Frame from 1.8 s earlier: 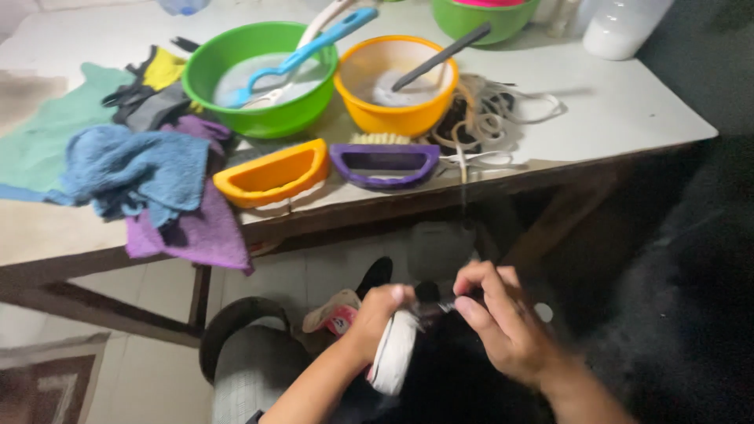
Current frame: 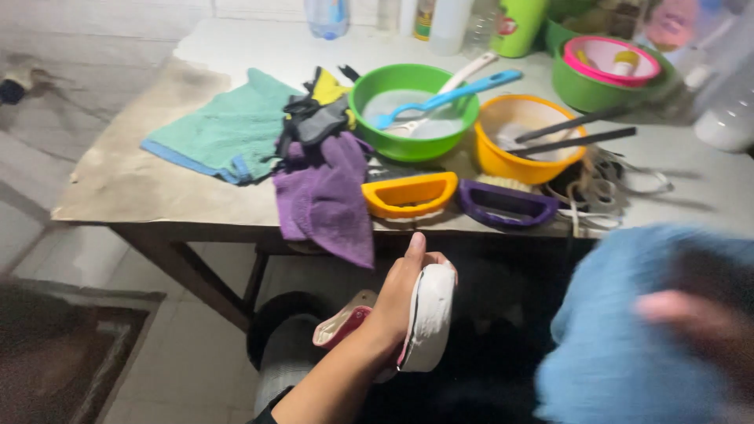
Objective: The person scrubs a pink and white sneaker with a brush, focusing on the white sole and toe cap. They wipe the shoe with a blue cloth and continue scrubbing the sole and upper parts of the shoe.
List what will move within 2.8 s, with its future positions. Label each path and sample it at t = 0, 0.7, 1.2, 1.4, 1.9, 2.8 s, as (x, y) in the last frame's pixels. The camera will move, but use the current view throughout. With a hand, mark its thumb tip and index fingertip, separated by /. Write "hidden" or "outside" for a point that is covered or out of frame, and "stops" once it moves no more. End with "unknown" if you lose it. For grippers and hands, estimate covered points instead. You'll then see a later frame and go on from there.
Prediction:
pink and white sneaker: (418, 320) (530, 414) outside outside outside (630, 293)
blue cloth: (630, 336) (609, 386) (622, 419) (624, 409) (644, 409) outside
left hand: (421, 234)/(455, 287) (551, 334)/(538, 365) (581, 364)/(588, 379) (584, 362)/(600, 367) (606, 384)/(626, 338) (674, 208)/(733, 212)
right hand: (557, 339)/(564, 326) (625, 423)/(582, 385) outside outside outside/(630, 405) outside

